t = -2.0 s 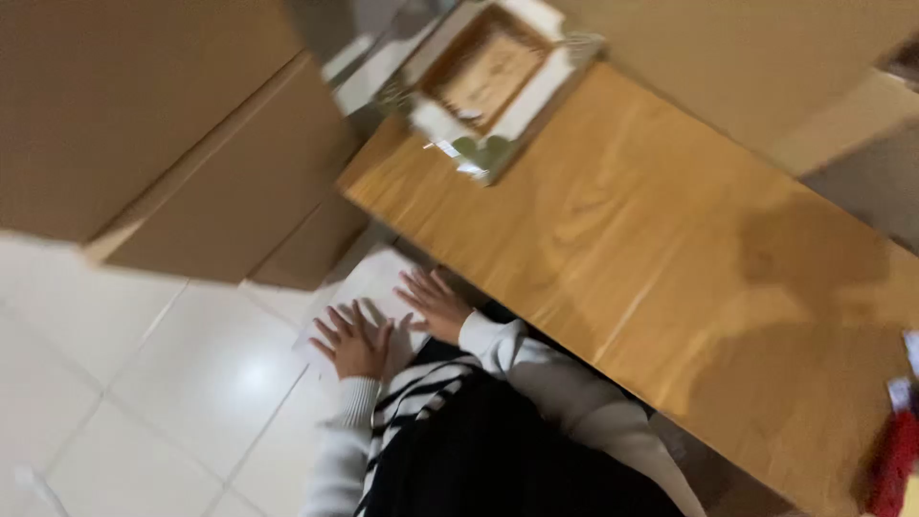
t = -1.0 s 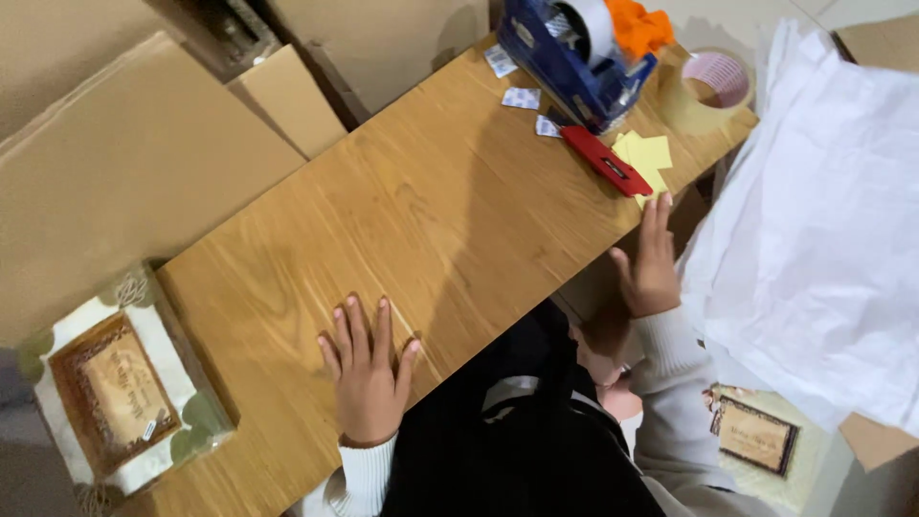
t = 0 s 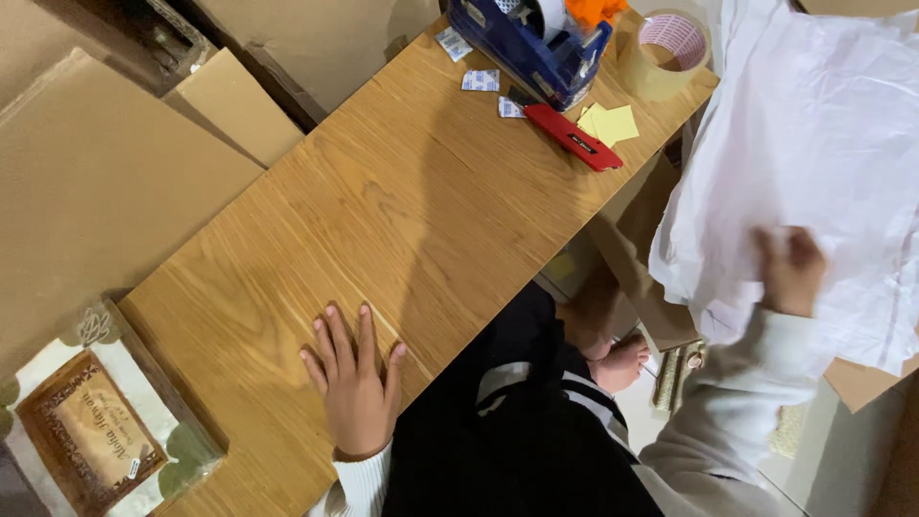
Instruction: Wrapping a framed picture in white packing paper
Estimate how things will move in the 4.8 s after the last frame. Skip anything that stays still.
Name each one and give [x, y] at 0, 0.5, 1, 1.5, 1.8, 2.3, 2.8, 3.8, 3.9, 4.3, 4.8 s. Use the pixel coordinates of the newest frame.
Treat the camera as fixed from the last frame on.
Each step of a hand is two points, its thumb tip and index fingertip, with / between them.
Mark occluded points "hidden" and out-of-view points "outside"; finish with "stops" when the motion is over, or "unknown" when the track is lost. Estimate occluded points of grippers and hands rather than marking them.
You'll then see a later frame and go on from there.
white packing paper sheet: [797, 172] [642, 107] [344, 199] [379, 239] [326, 298] [385, 279] [362, 268] [372, 251] stops
framed picture with green leaf corners: [98, 428] [98, 428] [98, 428] [98, 428] [98, 428] [98, 428] [98, 428] [98, 428] [98, 428] [98, 428] [116, 431]
left hand: [402, 348]/[363, 308] [391, 355]/[356, 312] [339, 366]/[260, 351] [326, 447]/[320, 410] [340, 441]/[319, 431] [347, 426]/[335, 417] [370, 402]/[327, 377] [266, 450]/[222, 436] [206, 454]/[155, 456] [225, 463]/[145, 458] [137, 502]/outside
right hand: [756, 229]/[768, 238] [496, 254]/[508, 189] [382, 380]/[353, 355] [470, 295]/[448, 258] [467, 308]/[433, 290] [509, 273]/[482, 232] [539, 217]/[516, 181] [469, 288]/[449, 239] stops

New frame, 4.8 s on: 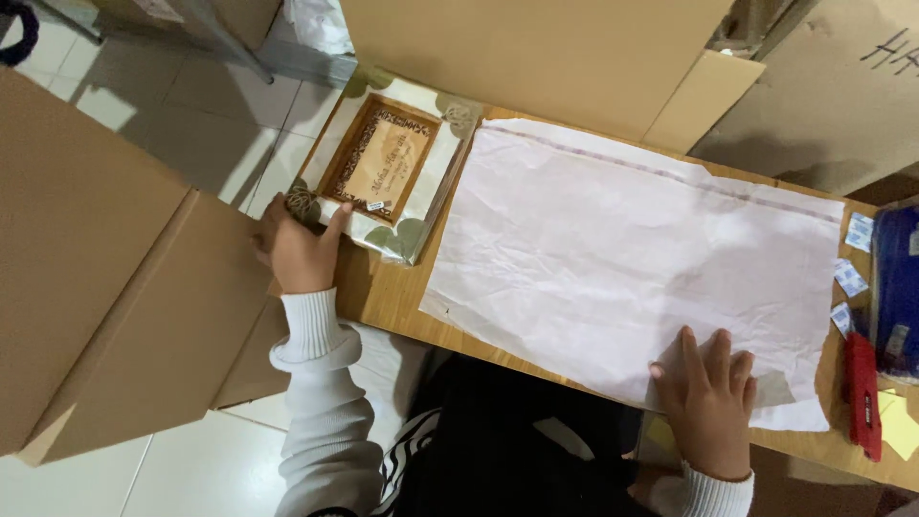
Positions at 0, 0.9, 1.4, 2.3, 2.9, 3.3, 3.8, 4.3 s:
white packing paper sheet: [632, 270] [632, 270] [632, 270] [632, 270] [632, 270] [632, 270] [632, 270] [598, 262]
framed picture with green leaf corners: [382, 161] [346, 158] [606, 239] [607, 257] [604, 254] stops
left hand: [347, 208]/[276, 197] [286, 229]/[279, 232] [528, 310]/[530, 291] [533, 317]/[532, 260] [526, 310]/[537, 260] [526, 309]/[535, 263] [527, 309]/[534, 263] [495, 365]/[492, 341]
right hand: [654, 375]/[686, 331] [650, 371]/[688, 327] [649, 352]/[681, 314] [631, 338]/[672, 301] [625, 335]/[659, 300] [628, 335]/[662, 299] [629, 338]/[663, 299] [673, 407]/[664, 381]

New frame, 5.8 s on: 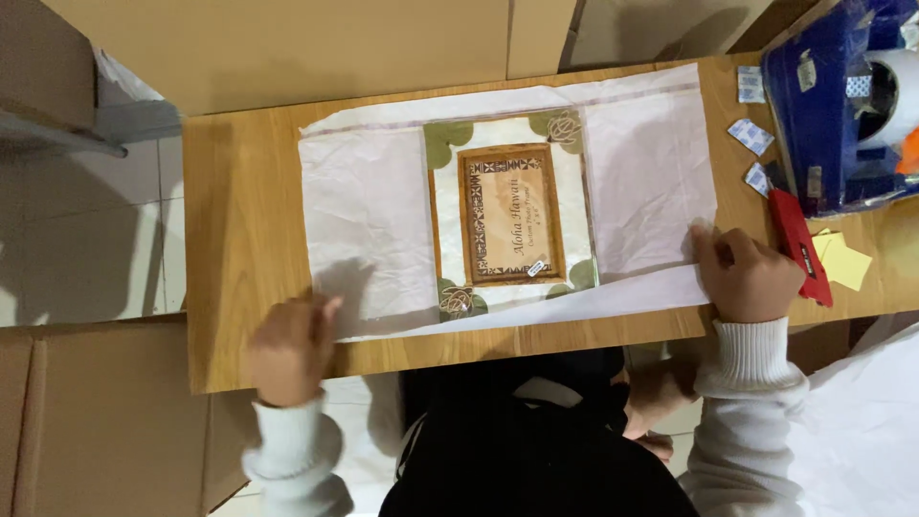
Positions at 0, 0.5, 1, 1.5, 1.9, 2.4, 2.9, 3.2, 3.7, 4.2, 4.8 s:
left hand: [338, 304]/[321, 307] [556, 343]/[561, 300] [554, 339]/[565, 301] [548, 338]/[561, 302] [548, 336]/[558, 300] [497, 331]/[499, 299] [412, 331]/[385, 307] [383, 310]/[367, 305] [457, 278]/[451, 244] [450, 328]/[421, 284] [327, 323]/[312, 321]
right hand: [701, 223]/[723, 257] [765, 232]/[759, 241] [599, 335]/[615, 275] [688, 334]/[729, 278] [722, 328]/[742, 289] [544, 335]/[548, 281] [548, 328]/[547, 283] [547, 323]/[548, 281] stops

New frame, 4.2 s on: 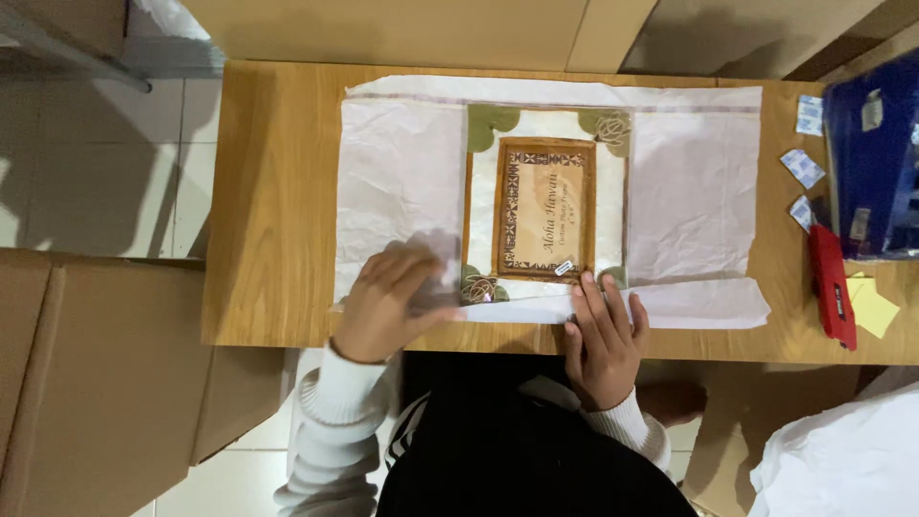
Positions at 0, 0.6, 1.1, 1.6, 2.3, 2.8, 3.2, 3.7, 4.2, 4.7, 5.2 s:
left hand: [464, 314]/[442, 265] [341, 291]/[327, 287] [466, 347]/[438, 295] [405, 347]/[387, 312] [359, 306]/[352, 293] [545, 336]/[555, 305] [538, 325]/[556, 300] [540, 312]/[545, 301] [548, 297]/[542, 300] [488, 82]/[473, 99] [490, 98]/[494, 96]
right hand: [567, 324]/[573, 286] [568, 321]/[572, 286] [565, 321]/[570, 287] [567, 319]/[571, 286] [569, 320]/[573, 287] [562, 318]/[573, 286] [644, 340]/[669, 301] [746, 265]/[765, 242] [587, 79]/[593, 60] [606, 93]/[601, 77] [617, 100]/[617, 91]

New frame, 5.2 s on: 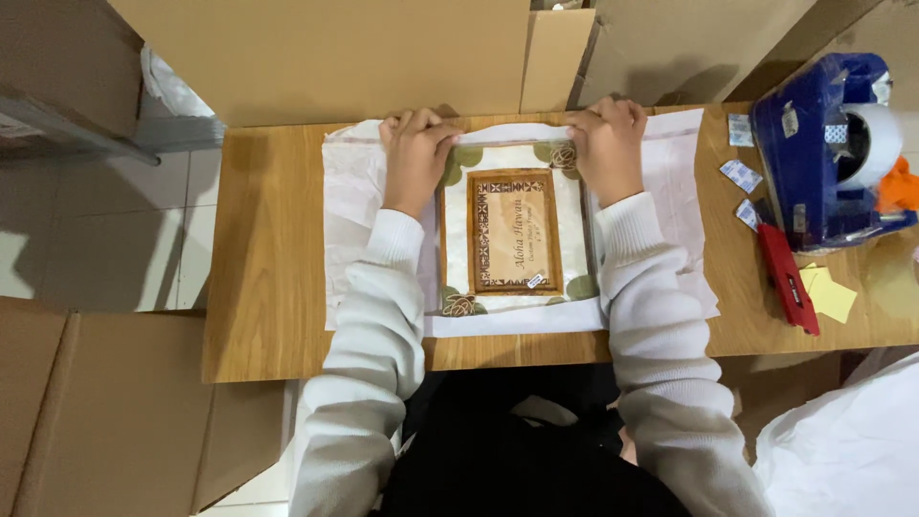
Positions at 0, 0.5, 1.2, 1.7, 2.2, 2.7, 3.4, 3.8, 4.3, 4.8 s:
left hand: [458, 141]/[461, 138] [464, 145]/[453, 153] [470, 144]/[482, 131] [459, 150]/[474, 140] [460, 147]/[477, 135] [460, 140]/[474, 135] [456, 134]/[450, 135] [422, 155]/[424, 127] [397, 153]/[398, 141] [341, 151]/[358, 139]
right hand: [571, 133]/[570, 126] [583, 151]/[573, 146] [613, 159]/[585, 140] [675, 136]/[687, 124] [602, 102]/[599, 105] [611, 132]/[635, 136] [676, 134]/[675, 131] [673, 136]/[673, 133] stops

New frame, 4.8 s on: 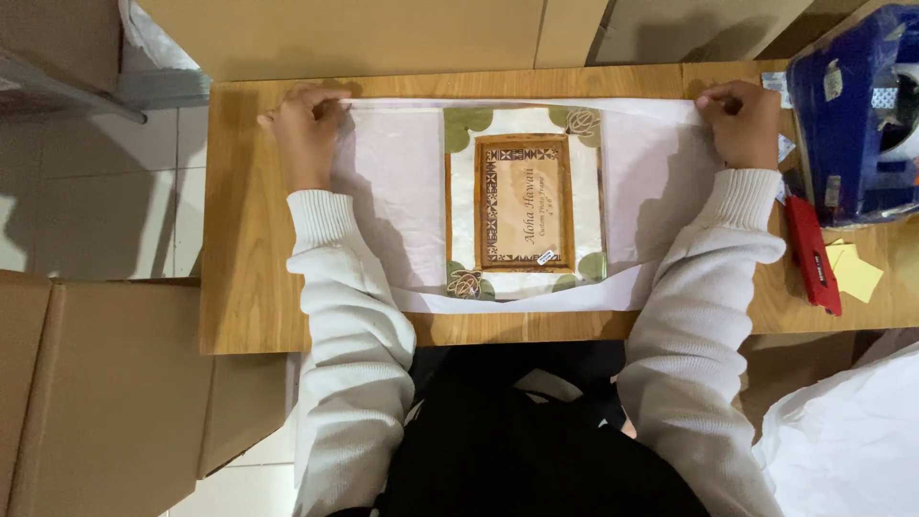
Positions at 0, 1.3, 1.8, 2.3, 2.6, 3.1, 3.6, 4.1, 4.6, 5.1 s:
left hand: [337, 109]/[356, 95] [347, 100]/[330, 88] [386, 72]/[394, 63] [490, 127]/[494, 113] [488, 129]/[493, 114] [436, 86]/[419, 100] [362, 91]/[307, 79] [430, 94]/[374, 66] [327, 70]/[268, 41] [510, 139]/[516, 90]
right hand: [700, 101]/[700, 97] [702, 102]/[697, 96] [700, 107]/[697, 96] [708, 103]/[706, 80] [512, 143]/[517, 84] [513, 144]/[517, 96] [515, 146]/[518, 99] [516, 147]/[519, 99] [516, 146]/[519, 97] [603, 93]/[595, 66]

